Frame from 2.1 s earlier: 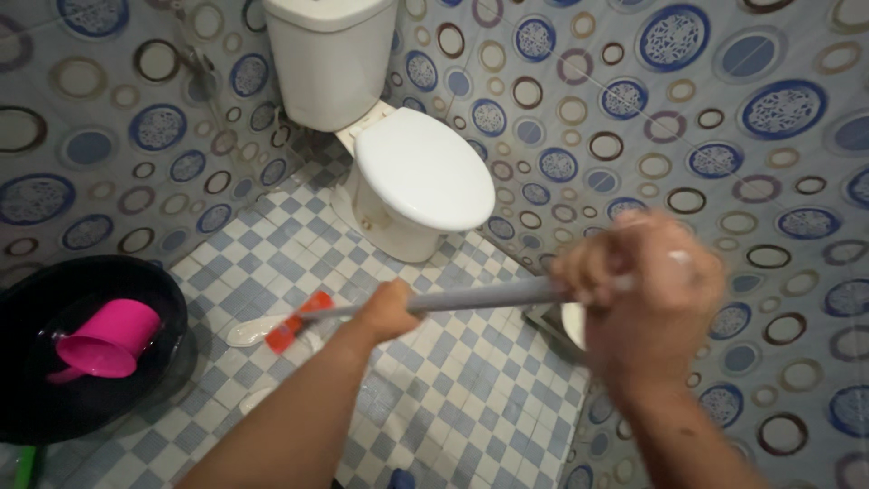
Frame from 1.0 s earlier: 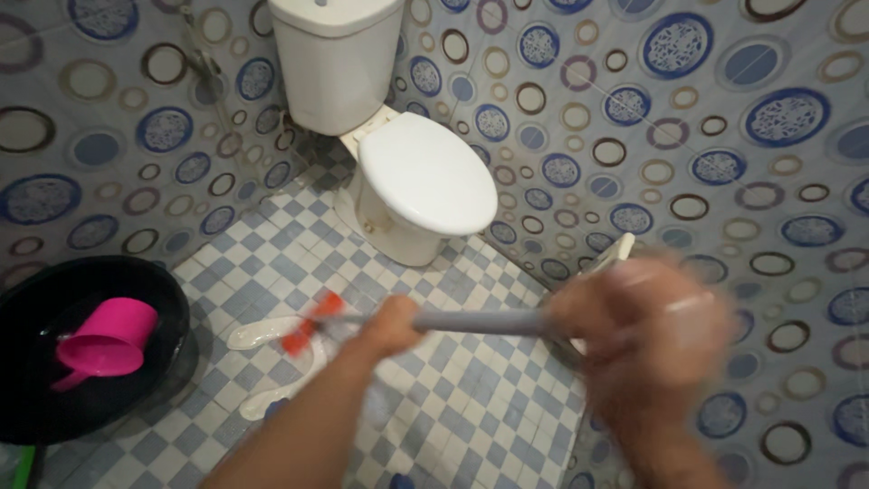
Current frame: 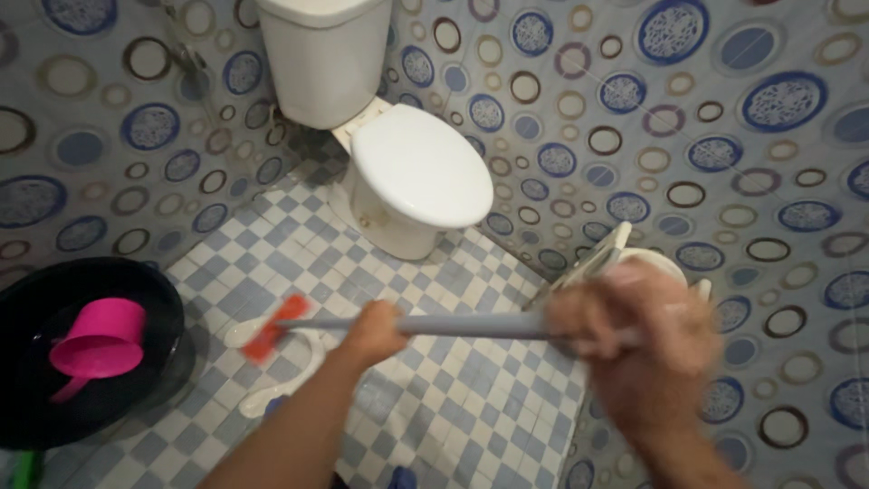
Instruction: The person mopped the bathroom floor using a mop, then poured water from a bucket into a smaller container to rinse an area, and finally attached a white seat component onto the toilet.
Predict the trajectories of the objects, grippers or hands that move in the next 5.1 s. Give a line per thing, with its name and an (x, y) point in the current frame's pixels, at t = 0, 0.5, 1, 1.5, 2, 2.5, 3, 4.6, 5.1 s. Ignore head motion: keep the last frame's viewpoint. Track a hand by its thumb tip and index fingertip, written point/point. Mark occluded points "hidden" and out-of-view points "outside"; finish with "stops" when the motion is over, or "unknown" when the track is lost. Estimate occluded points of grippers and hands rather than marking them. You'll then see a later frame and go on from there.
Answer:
mop with grey handle and orange head: (411, 325) (367, 335) (434, 317) (430, 349) (399, 356) (433, 401) (266, 273) hidden (397, 258)
pink plastic water dipper: (100, 340) (100, 340) (100, 340) (100, 340) (100, 340) (100, 340) (100, 340) (174, 339) (158, 340)
left hand: (405, 332)/(402, 331) (363, 339)/(357, 344) (432, 330)/(426, 325) (423, 354)/(424, 353) (387, 347)/(385, 350) (432, 388)/(422, 395) (63, 311)/(38, 291) (186, 368)/(173, 376) (157, 363)/(155, 371)
right hand: (625, 277)/(613, 319) (540, 297)/(542, 347) (655, 262)/(650, 317) (654, 281)/(649, 333) (592, 354)/(585, 408) (709, 321)/(722, 385) outside/(389, 28) unknown

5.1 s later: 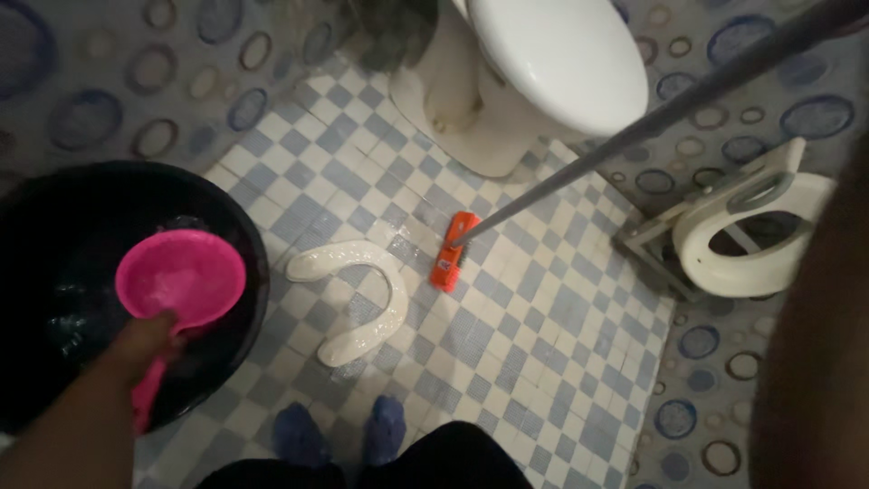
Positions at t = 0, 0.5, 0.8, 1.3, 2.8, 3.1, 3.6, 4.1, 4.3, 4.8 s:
mop with grey handle and orange head: (604, 152) (542, 52) (410, 11) (335, 11) (328, 104) (453, 84) outside outside outside outside
pink plastic water dipper: (181, 280) (178, 214) (168, 126) outside outside (147, 124) (121, 270) (152, 266) stops
left hand: (188, 310)/(185, 319) (228, 265)/(212, 269) (226, 195)/(204, 206) (190, 48)/(95, 64) (75, 133)/outside (96, 227)/(99, 221) (41, 257)/outside (619, 314)/(585, 193) (610, 287)/(587, 282) (580, 431)/(575, 422)
right hand: outside outside outside/(353, 19) (289, 57)/(284, 58) (302, 166)/(275, 119) (403, 132)/(390, 118) (781, 37)/(780, 69) unknown

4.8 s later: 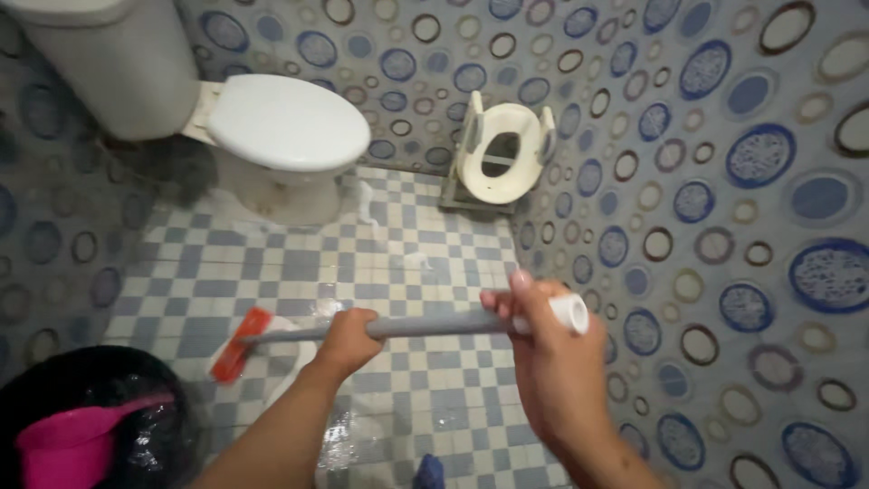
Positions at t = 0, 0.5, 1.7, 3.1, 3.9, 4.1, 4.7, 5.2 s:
mop with grey handle and orange head: (394, 327) (398, 352) (481, 318) (417, 383) (398, 345) (419, 334) (422, 370) (460, 344)
left hand: (380, 334)/(378, 332) (385, 355)/(379, 345) (463, 327)/(464, 317) (405, 385)/(397, 377) (377, 353)/(376, 349) (400, 335)/(400, 324) (404, 370)/(402, 370) (443, 354)/(445, 358)
right hand: (522, 278)/(519, 308) (530, 329)/(531, 352) (644, 293)/(653, 324) (566, 348)/(567, 370) (529, 320)/(530, 353) (547, 321)/(540, 340) (564, 328)/(564, 351) (621, 277)/(629, 306)

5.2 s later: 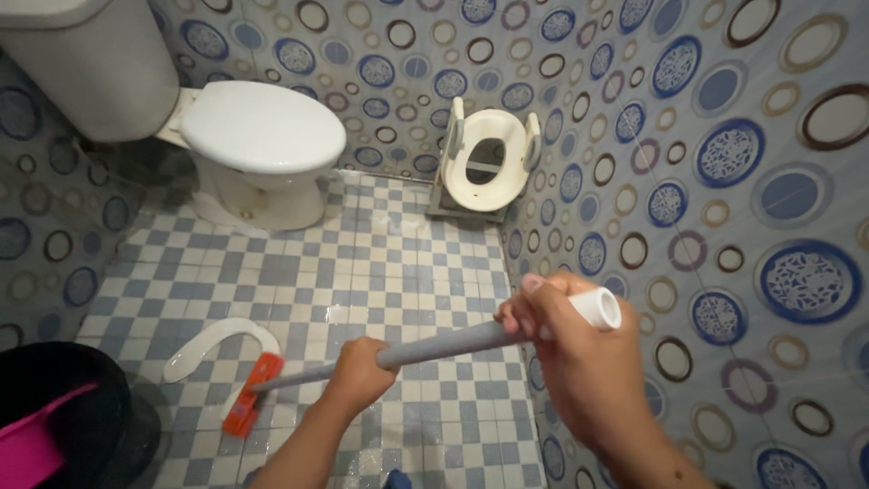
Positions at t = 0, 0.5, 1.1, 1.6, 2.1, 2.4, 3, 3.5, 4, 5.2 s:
mop with grey handle and orange head: (403, 353) (252, 220) (8, 217) outside outside outside outside outside outside (18, 338)
left hand: (390, 363)/(393, 368) (262, 256)/(255, 268) (13, 193)/(4, 225) outside outside outside outside outside outside outside
right hand: (531, 285)/(538, 318) (251, 211)/(254, 113) outside outside outside outside outside outside outside (12, 447)/outside

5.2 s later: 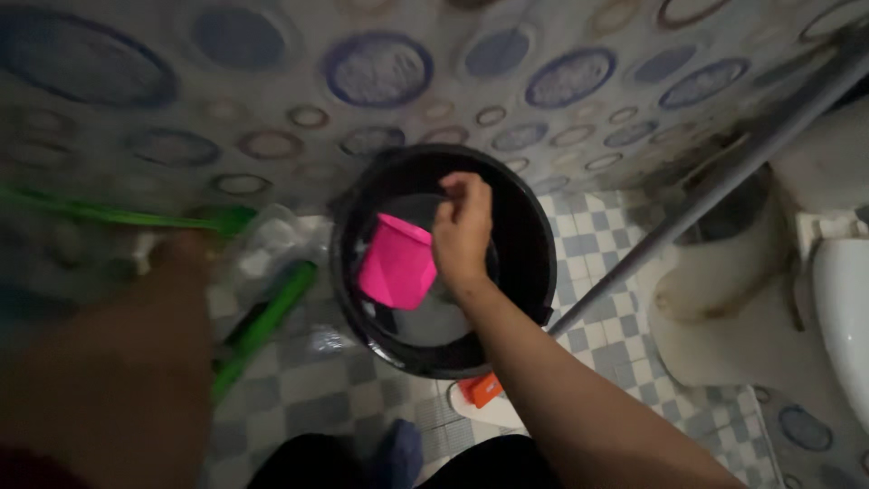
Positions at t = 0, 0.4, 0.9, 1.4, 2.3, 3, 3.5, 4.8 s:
pink and white sachet: hidden hidden (181, 243) (231, 285) (227, 251) (326, 284) outside outside
brown and yellow sachet: hidden hidden hidden (104, 358) hidden (276, 405) outside outside
left hand: (189, 198)/(190, 205) (168, 158)/(176, 166) (207, 174)/(223, 187) (204, 319)/(224, 323) (145, 342)/(146, 352) (276, 399)/(259, 395) outside outside
right hand: (448, 205)/(446, 183) (449, 227)/(441, 210) (365, 235)/(348, 225) (278, 305)/(243, 279) (280, 286)/(246, 253) (350, 354)/(341, 288) outside/(702, 476) outside

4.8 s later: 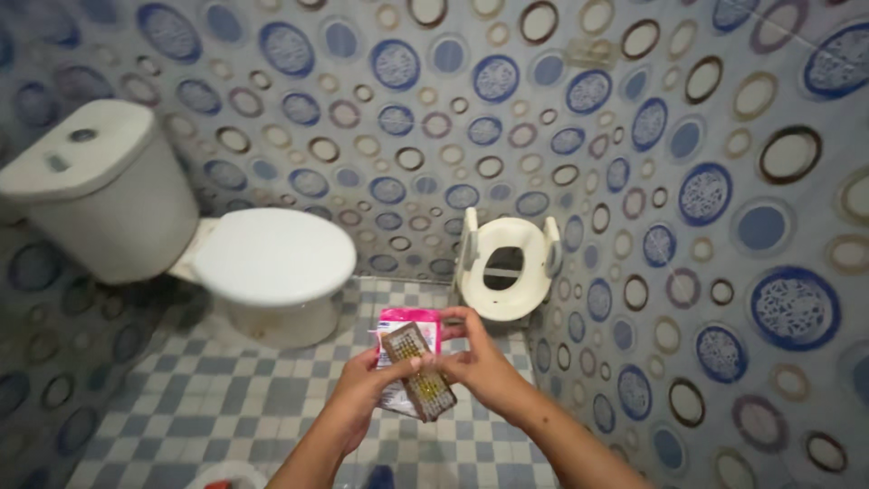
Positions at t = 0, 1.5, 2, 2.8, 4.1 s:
white child potty seat with step ladder: (504, 269) (515, 269) (522, 271) (471, 252) (294, 116)
pink and white sachet: (409, 340) (363, 255) (355, 261) (333, 221) (154, 181)
brown and yellow sachet: (418, 372) (375, 261) (370, 267) (356, 225) (177, 170)
left hand: (414, 362)/(414, 352) (378, 265)/(372, 264) (372, 271)/(366, 271) (355, 233)/(342, 233) (185, 185)/(175, 183)
right hand: (429, 358)/(442, 317) (482, 259)/(487, 263) (485, 265)/(487, 266) (465, 240)/(470, 247) (257, 73)/(276, 75)

